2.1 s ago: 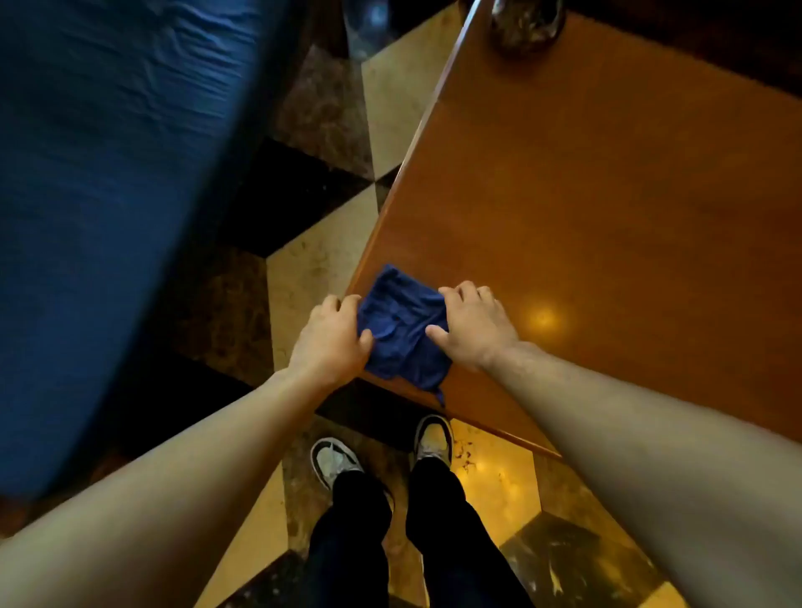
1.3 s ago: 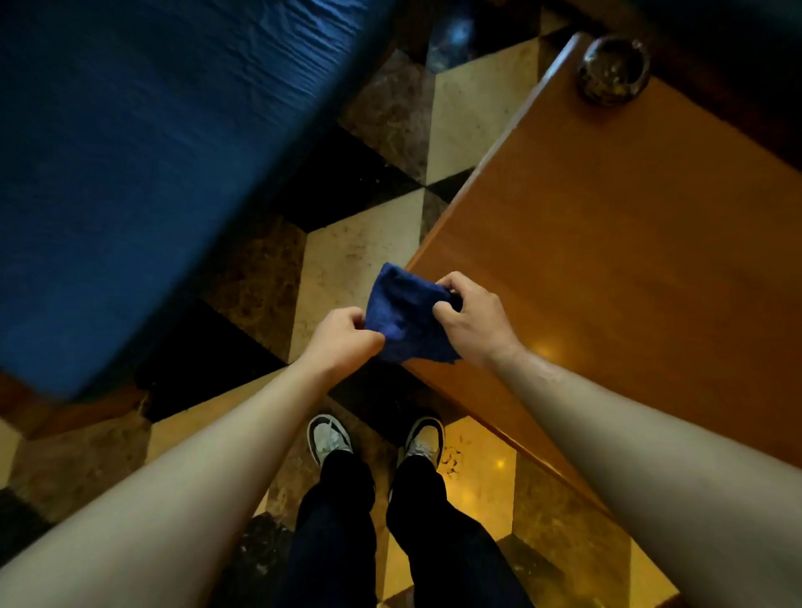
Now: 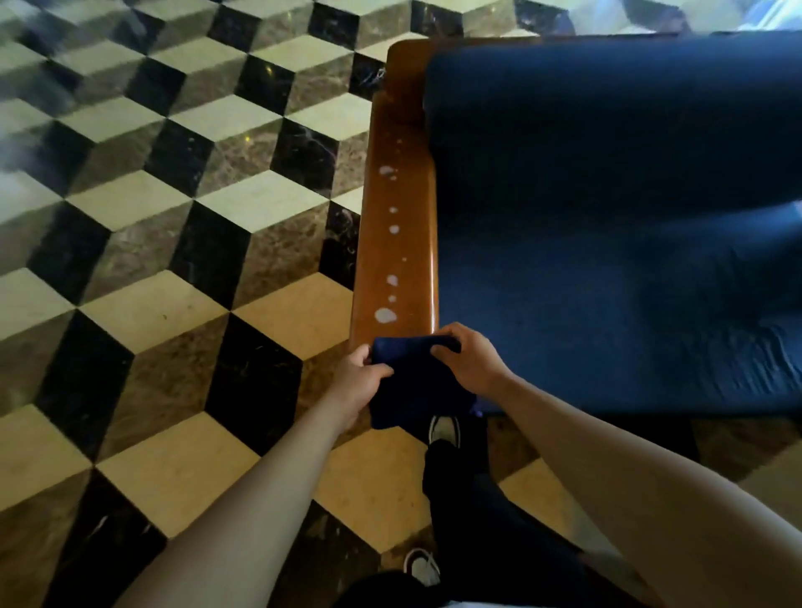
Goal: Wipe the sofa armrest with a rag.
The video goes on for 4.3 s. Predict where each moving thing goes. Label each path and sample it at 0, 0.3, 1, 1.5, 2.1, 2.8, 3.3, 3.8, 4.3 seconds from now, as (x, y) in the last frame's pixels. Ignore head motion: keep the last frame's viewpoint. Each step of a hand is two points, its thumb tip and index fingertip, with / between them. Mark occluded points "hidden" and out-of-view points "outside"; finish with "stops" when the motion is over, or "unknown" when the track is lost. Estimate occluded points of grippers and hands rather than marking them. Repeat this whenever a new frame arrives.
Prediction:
dark blue rag: (416, 380) (416, 337) (423, 311) (409, 342) (375, 304) (412, 268) (408, 310) (380, 225) (398, 226)
left hand: (392, 363)/(392, 348) (401, 338)/(398, 333) (357, 284)/(357, 303) (336, 294)/(346, 318) (322, 286)/(341, 309) (339, 272)/(350, 298) (343, 271)/(349, 294) (325, 251)/(349, 268) (356, 227)/(367, 248)
right hand: (434, 341)/(431, 335) (437, 320)/(438, 310) (414, 284)/(442, 294) (392, 345)/(429, 317) (337, 319)/(345, 298) (391, 253)/(440, 248) (387, 311)/(424, 291) (353, 236)/(358, 219) (372, 223)/(418, 210)

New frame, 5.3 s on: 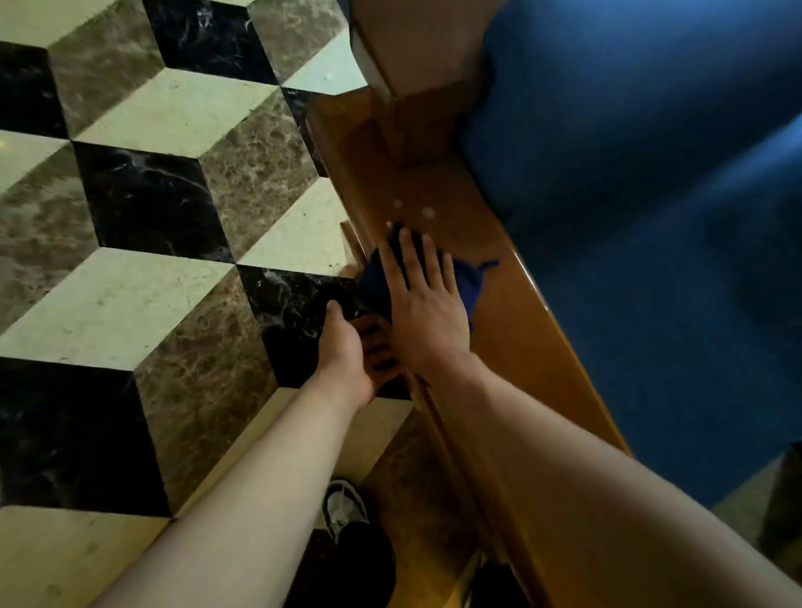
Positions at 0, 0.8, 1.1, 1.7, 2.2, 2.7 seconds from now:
dark blue rag: (417, 282) (504, 297) (438, 225) (362, 192) (425, 246) (502, 281)
left hand: (330, 301)/(384, 315) (343, 257)/(386, 285) (328, 210)/(379, 235) (299, 169)/(346, 192) (309, 158)/(346, 183) (381, 280)/(412, 308)
right hand: (385, 313)/(389, 246) (472, 284)/(513, 264) (400, 201)/(450, 182) (338, 223)/(334, 158) (381, 263)/(432, 220) (504, 262)/(531, 264)

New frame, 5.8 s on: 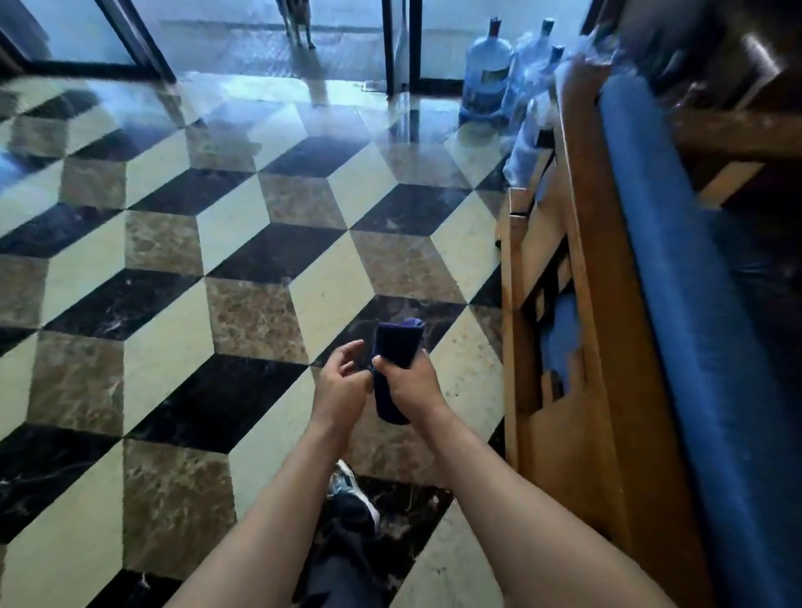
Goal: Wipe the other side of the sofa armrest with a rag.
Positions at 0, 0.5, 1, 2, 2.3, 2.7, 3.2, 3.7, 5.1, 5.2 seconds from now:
dark blue rag: hidden (401, 161) (451, 69) (543, 89) (568, 104) (588, 124) (614, 121) (678, 163) (645, 140) (629, 126)
left hand: (371, 377)/(370, 347) (403, 145)/(408, 147) (448, 49)/(456, 57) (534, 93)/(540, 89) (558, 113)/(560, 116) (579, 122)/(577, 124) (626, 113)/(612, 119) (668, 128)/(653, 140) (703, 128)/(683, 143) (705, 128)/(685, 145)

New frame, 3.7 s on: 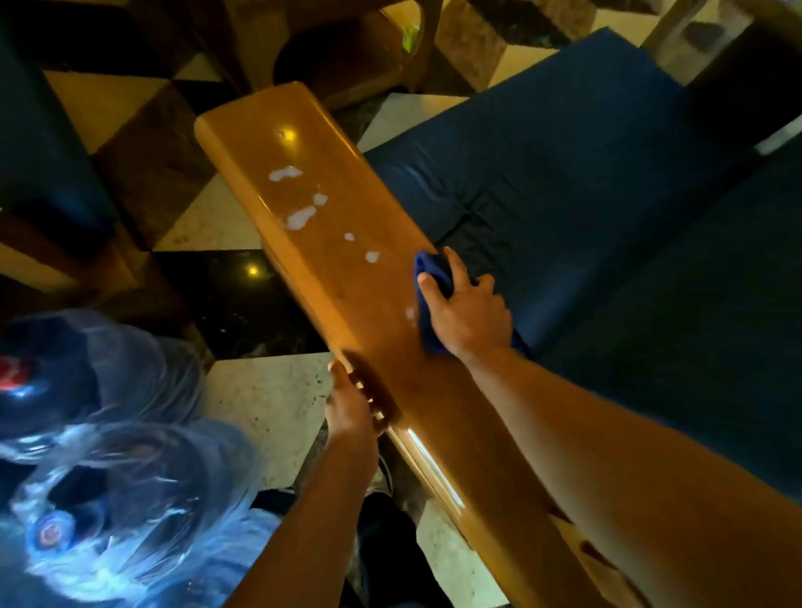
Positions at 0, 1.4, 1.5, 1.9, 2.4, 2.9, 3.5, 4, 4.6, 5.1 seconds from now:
dark blue rag: (437, 295) (477, 367) (449, 425) (332, 246) (379, 226) (362, 203) (247, 125) (316, 111) (235, 138) (358, 191)
left hand: (331, 356)/(367, 368) (275, 295)/(321, 314) (275, 291)/(320, 311) (236, 246)/(287, 264) (243, 227)/(287, 245) (204, 196)/(253, 217) (156, 132)/(206, 154) (214, 127)/(224, 144) (184, 151)/(217, 164) (203, 145)/(223, 168)
right hand: (423, 272)/(445, 259) (424, 386)/(446, 358) (394, 444)/(417, 404) (298, 295)/(269, 237) (338, 230)/(375, 198) (341, 217)/(358, 180) (210, 151)/(216, 131) (302, 92)/(308, 122) (197, 150)/(210, 149) (335, 221)/(345, 187)

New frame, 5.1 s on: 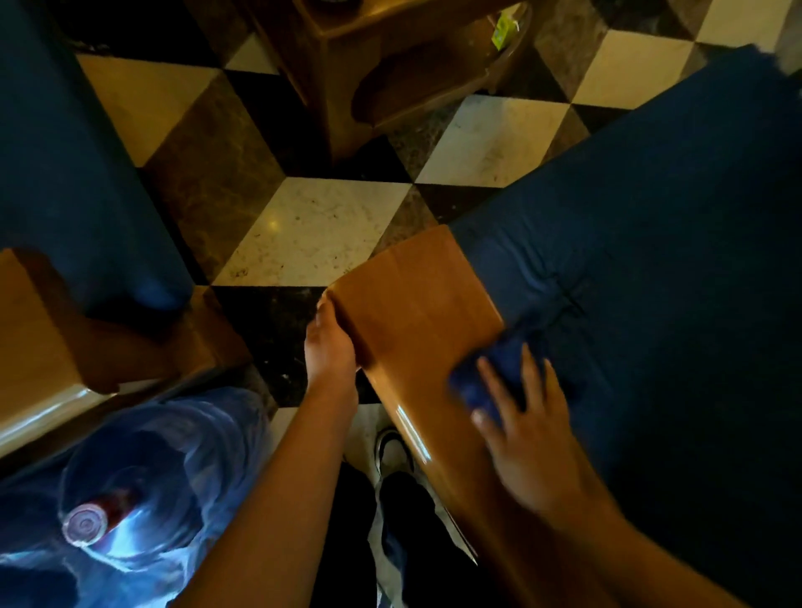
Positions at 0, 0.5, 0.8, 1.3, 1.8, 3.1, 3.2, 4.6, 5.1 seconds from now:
dark blue rag: (501, 374) (402, 365) (511, 570) (342, 460) outside outside outside outside (53, 393)
left hand: (324, 298)/(334, 303) (315, 329)/(350, 345) (409, 460)/(435, 475) (317, 416)/(332, 421) outside outside outside outside/(14, 498) (27, 578)/(41, 512)
right hand: (474, 410)/(483, 360) (399, 440)/(374, 413) outside (329, 501)/(302, 432) outside outside outside (58, 441)/outside (123, 387)/(108, 398)

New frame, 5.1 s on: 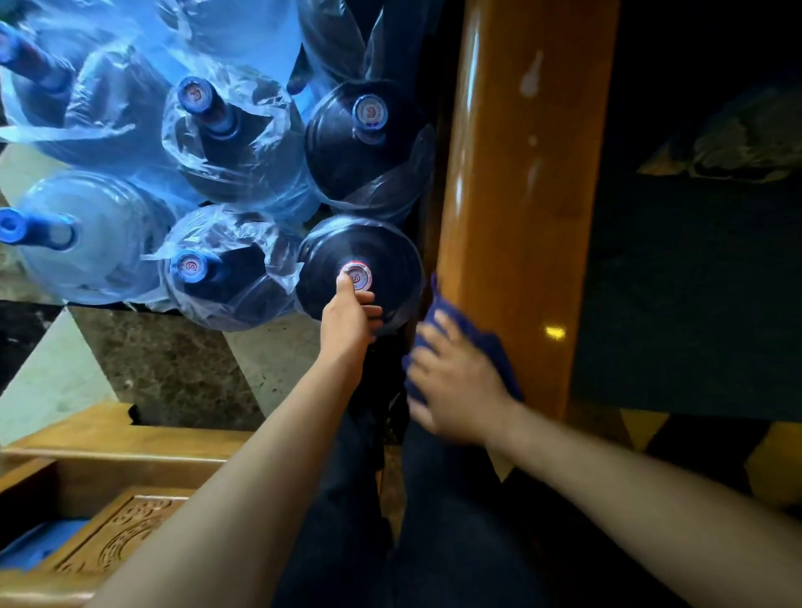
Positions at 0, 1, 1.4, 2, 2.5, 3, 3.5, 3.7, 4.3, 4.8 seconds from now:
dark blue rag: (460, 355) (538, 210) (581, 175) outside outside outside outside outside outside (475, 394)
left hand: (348, 277)/(385, 304) (443, 191)/(447, 219) (448, 130)/(461, 168) (439, 31)/(460, 86) outside/(464, 23) outside (412, 27)/(463, 61) (411, 94)/(460, 127) (405, 281)/(445, 300) (419, 410)/(439, 420)
right hand: (430, 413)/(432, 378) (492, 198)/(532, 156) (552, 168)/(593, 144) outside outside outside outside outside (450, 39)/(475, 24) (487, 425)/(468, 399)

